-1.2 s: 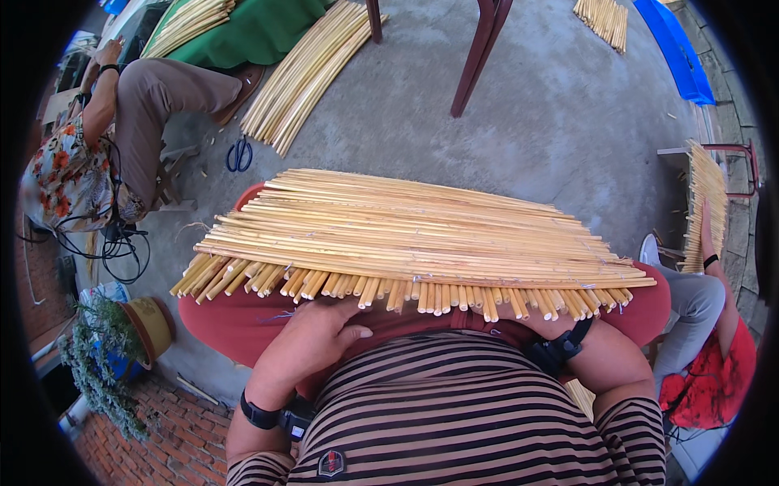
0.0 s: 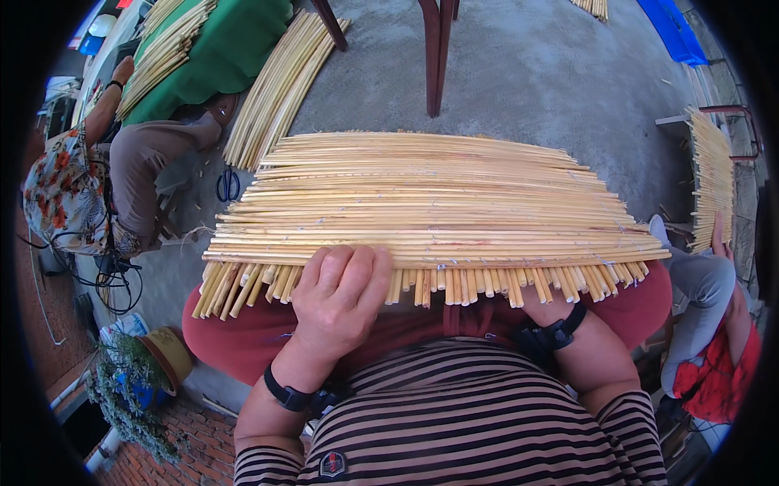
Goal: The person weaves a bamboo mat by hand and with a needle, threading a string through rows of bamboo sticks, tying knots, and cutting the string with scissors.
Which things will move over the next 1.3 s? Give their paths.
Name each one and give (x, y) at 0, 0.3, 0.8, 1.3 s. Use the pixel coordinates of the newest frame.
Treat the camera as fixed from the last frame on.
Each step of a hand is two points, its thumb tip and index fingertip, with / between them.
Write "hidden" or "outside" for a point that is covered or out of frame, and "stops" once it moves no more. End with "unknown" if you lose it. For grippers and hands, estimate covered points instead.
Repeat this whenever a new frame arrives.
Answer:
woven bamboo stick mat: (432, 216) (434, 198) (474, 135) (484, 124)
long metal needle: hidden hidden (416, 217) (449, 160)
thin pale string: hidden hidden (443, 168) (436, 136)
left hand: (375, 280)/(382, 252) (354, 238)/(368, 214) (377, 148)/(369, 126) (379, 137)/(363, 114)
right hand: (465, 260)/(457, 245) (441, 243)/(433, 228) (447, 219)/(452, 216) (453, 178)/(447, 164)

